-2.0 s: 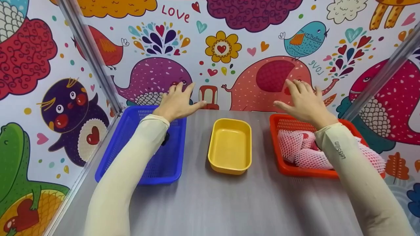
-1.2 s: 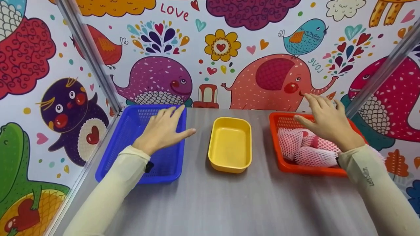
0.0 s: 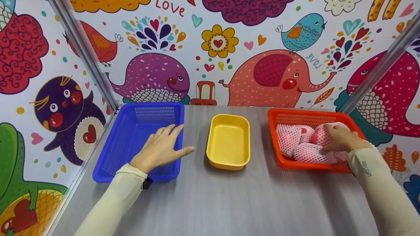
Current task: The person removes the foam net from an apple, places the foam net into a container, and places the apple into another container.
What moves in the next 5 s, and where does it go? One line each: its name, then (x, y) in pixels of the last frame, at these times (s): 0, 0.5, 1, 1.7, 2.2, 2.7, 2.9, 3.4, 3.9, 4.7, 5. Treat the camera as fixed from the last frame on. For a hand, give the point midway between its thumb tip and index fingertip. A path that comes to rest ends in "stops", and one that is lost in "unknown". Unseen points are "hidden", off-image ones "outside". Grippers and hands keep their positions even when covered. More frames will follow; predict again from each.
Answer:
red apple: (324, 134) (325, 133) (329, 131) (308, 130) (269, 165) (244, 194) (243, 198) (240, 197) (235, 199) (228, 196) (223, 196)
white foam net: (327, 133) (327, 133) (332, 131) (314, 131) (275, 166) (249, 195) (247, 199) (245, 197) (240, 199) (248, 203) (252, 192)
left hand: (188, 139) (189, 143) (191, 145) (194, 150) (206, 163) (217, 181) (220, 190) (226, 197) (232, 200) (226, 199) (222, 199)
right hand: (321, 141) (322, 136) (325, 133) (306, 134) (269, 167) (242, 194) (240, 198) (238, 198) (233, 199) (247, 198) (256, 186)

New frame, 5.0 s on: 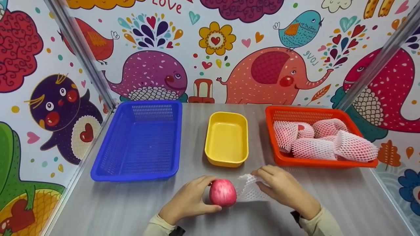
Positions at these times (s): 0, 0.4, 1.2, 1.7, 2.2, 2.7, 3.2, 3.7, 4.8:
red apple: (222, 193) (221, 195) (218, 194) (219, 193) (222, 193) (210, 174) (176, 118) (169, 110) (164, 123)
white foam net: (251, 189) (239, 153) (224, 151) (228, 147) stops
left hand: (221, 196) (218, 198) (216, 199) (217, 198) (219, 197) (205, 178) (173, 123) (166, 115) (178, 133)
right hand: (254, 182) (245, 150) (223, 147) (231, 148) (252, 172) (256, 176) (258, 181) (258, 187) (258, 188)

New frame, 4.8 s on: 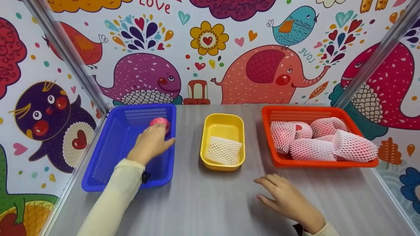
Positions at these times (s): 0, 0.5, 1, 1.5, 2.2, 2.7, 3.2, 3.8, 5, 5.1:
red apple: (357, 147) (357, 147) (357, 147) (357, 147) (354, 145) (355, 146) (353, 145) (353, 144) (295, 159) (288, 163)
white foam net: (355, 146) (355, 146) (355, 146) (355, 146) (348, 144) (349, 144) (347, 144) (346, 143) (286, 161) (278, 166)
left hand: (171, 138) (189, 173) (204, 194) (206, 196) stops
right hand: (255, 193) (252, 194) (251, 195) (269, 179) (339, 144) (347, 149) (347, 148) (348, 150) (291, 160) (283, 165)

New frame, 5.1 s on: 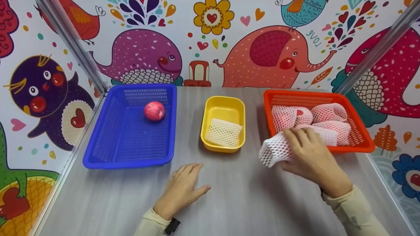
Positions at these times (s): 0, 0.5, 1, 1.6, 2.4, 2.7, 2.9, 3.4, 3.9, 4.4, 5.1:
red apple: (289, 146) (266, 161) (252, 169) (236, 184) (232, 183) (232, 180) (234, 178) (229, 179) (226, 183) (223, 187) (219, 184)
white foam net: (279, 149) (258, 164) (245, 171) (228, 186) (226, 184) (226, 181) (227, 178) (224, 180) (222, 184) (220, 188) (219, 186)
right hand: (283, 148) (262, 161) (251, 169) (233, 183) (231, 185) (232, 183) (232, 181) (230, 181) (226, 185) (224, 189) (233, 188)

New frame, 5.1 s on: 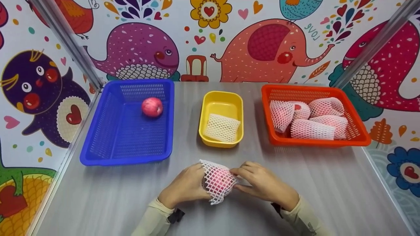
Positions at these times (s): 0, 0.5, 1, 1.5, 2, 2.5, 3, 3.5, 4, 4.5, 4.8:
red apple: (219, 180) (217, 179) (212, 175) (206, 170) (200, 165) (196, 161) (199, 164) (200, 167) (201, 169) stops
white foam net: (218, 181) (219, 180) (224, 177) (230, 170) (232, 161) (236, 172) (238, 146) (228, 102) (223, 109) stops
left hand: (211, 189) (209, 187) (212, 178) (208, 175) (200, 169) (196, 165) (199, 168) (200, 171) (201, 173) stops
right hand: (232, 183) (238, 182) (243, 180) (251, 172) (253, 166) (256, 165) (259, 142) (245, 101) (234, 104) (239, 103) (245, 119)

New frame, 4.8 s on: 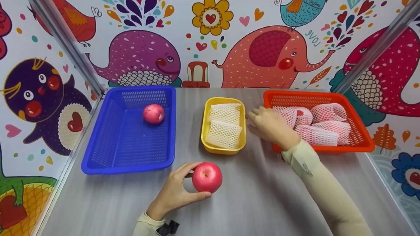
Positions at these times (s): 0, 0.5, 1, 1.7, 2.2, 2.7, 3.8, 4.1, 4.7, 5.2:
red apple: (207, 178) (209, 177) (207, 173) (155, 108) (135, 97) (135, 111) (136, 116) stops
left hand: (207, 182) (209, 182) (207, 177) (156, 111) (134, 101) (135, 117) (150, 119) (174, 149) (195, 170) (197, 171)
right hand: (247, 126) (258, 160) (259, 164) (262, 166) (263, 168) (263, 169) (262, 169) (261, 171) (261, 172) (291, 139)

